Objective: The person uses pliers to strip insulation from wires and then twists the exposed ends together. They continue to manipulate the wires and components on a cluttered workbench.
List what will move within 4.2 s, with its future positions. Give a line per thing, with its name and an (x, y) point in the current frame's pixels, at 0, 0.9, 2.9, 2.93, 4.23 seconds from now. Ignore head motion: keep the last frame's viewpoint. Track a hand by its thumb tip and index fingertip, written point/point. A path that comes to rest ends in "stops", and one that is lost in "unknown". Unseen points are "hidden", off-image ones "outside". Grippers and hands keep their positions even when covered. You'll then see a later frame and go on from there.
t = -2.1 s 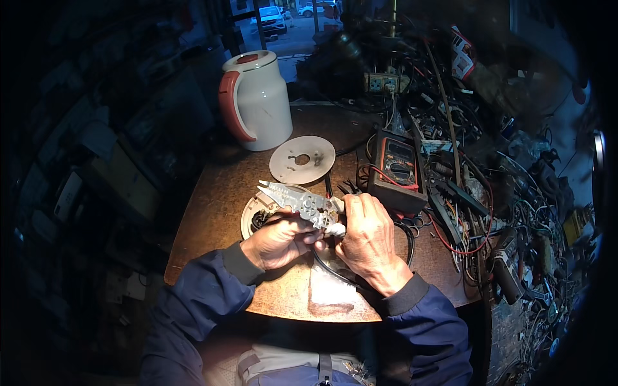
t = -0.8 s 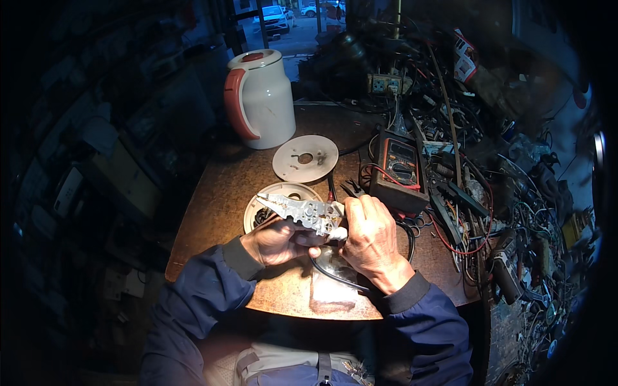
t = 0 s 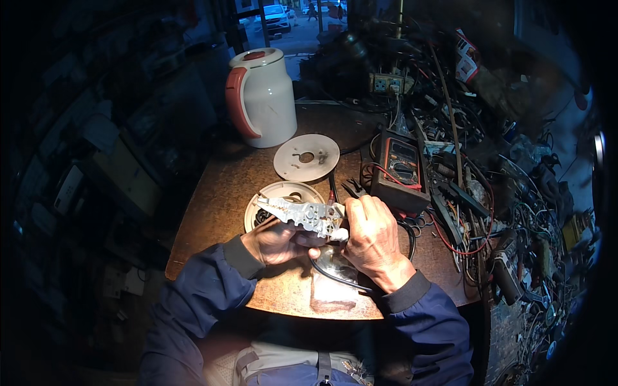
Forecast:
silver wire-stripping pliers: (323, 218) (325, 209) (328, 197) (327, 198) (385, 179)
black power cord with coloured wire ends: (319, 267) (324, 256) (326, 254) (325, 254) (321, 239)
left hand: (310, 211)/(327, 220) (322, 219)/(332, 211) (325, 211)/(335, 207) (325, 211)/(334, 208) (318, 195)/(328, 199)
right hand: (348, 225)/(348, 210) (345, 230)/(351, 201) (348, 226)/(352, 192) (349, 227)/(352, 191) (347, 213)/(350, 198)

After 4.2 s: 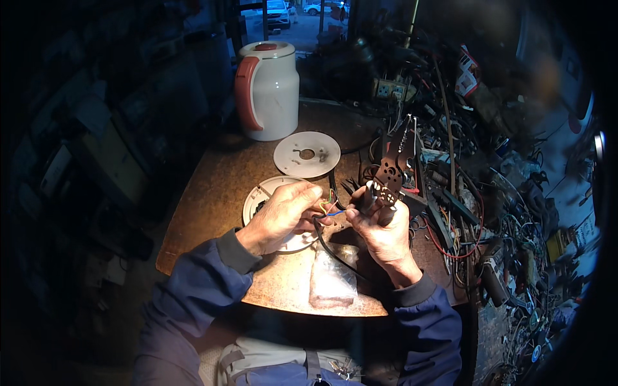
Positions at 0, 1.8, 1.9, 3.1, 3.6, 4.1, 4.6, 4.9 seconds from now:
silver wire-stripping pliers: (387, 181) (338, 224) stops
small clear plastic bag of terminals: (334, 278) (334, 278) (334, 278) (333, 260) (331, 255) (331, 252) stops
left hand: (321, 192)/(329, 197) (324, 195)/(323, 198) (324, 194)/(323, 196) (327, 202)/(325, 211) stops
right hand: (349, 211)/(353, 198) (346, 307)/(347, 296) (345, 305)/(345, 293) (338, 274)/(339, 267) (337, 271)/(340, 266) (337, 269)/(342, 264) stops

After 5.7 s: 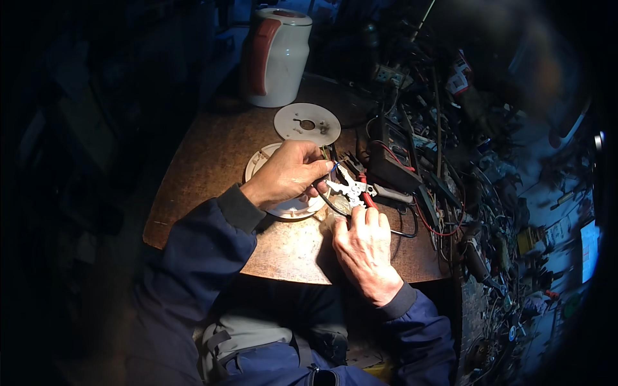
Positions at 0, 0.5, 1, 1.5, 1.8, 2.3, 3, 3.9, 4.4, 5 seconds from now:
small clear plastic bag of terminals: (337, 212) (338, 213) (335, 224) (334, 226) (334, 223) (337, 224) (335, 221) (340, 215) (343, 224) (343, 224)
left hand: (332, 165)/(326, 175) (332, 165)/(329, 169) (329, 165)/(328, 165) (331, 167)/(330, 168) (333, 170)/(331, 172) (338, 171)/(340, 167) (339, 177)/(337, 178) (334, 174)/(336, 172) (335, 160)/(336, 170) (333, 177)/(336, 171)
right hand: (343, 227)/(350, 227) (344, 230)/(348, 227) (346, 240)/(345, 228) (347, 239)/(349, 228) (344, 232)/(348, 226) (348, 234)/(347, 225) (346, 229)/(348, 224) (349, 225)/(350, 219) (384, 156)/(381, 155) (350, 167)/(343, 164)

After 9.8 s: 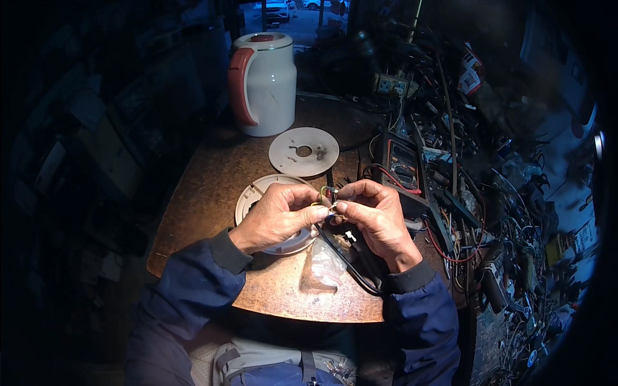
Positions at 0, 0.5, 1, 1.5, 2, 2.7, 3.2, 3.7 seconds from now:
silver wire-stripping pliers: (351, 235) (351, 235) (351, 235) (351, 235) (351, 235) (353, 224) (360, 221) (451, 135)
black power cord with coloured wire ends: (323, 234) (324, 235) (322, 235) (322, 235) (316, 228) (315, 227) (317, 223) (312, 224)
left hand: (325, 212)/(331, 208) (325, 213)/(329, 209) (324, 213)/(326, 211) (323, 212)/(325, 212) (314, 198)/(317, 200) (314, 191)/(315, 195) (316, 187)/(320, 186) (310, 186)/(311, 185)

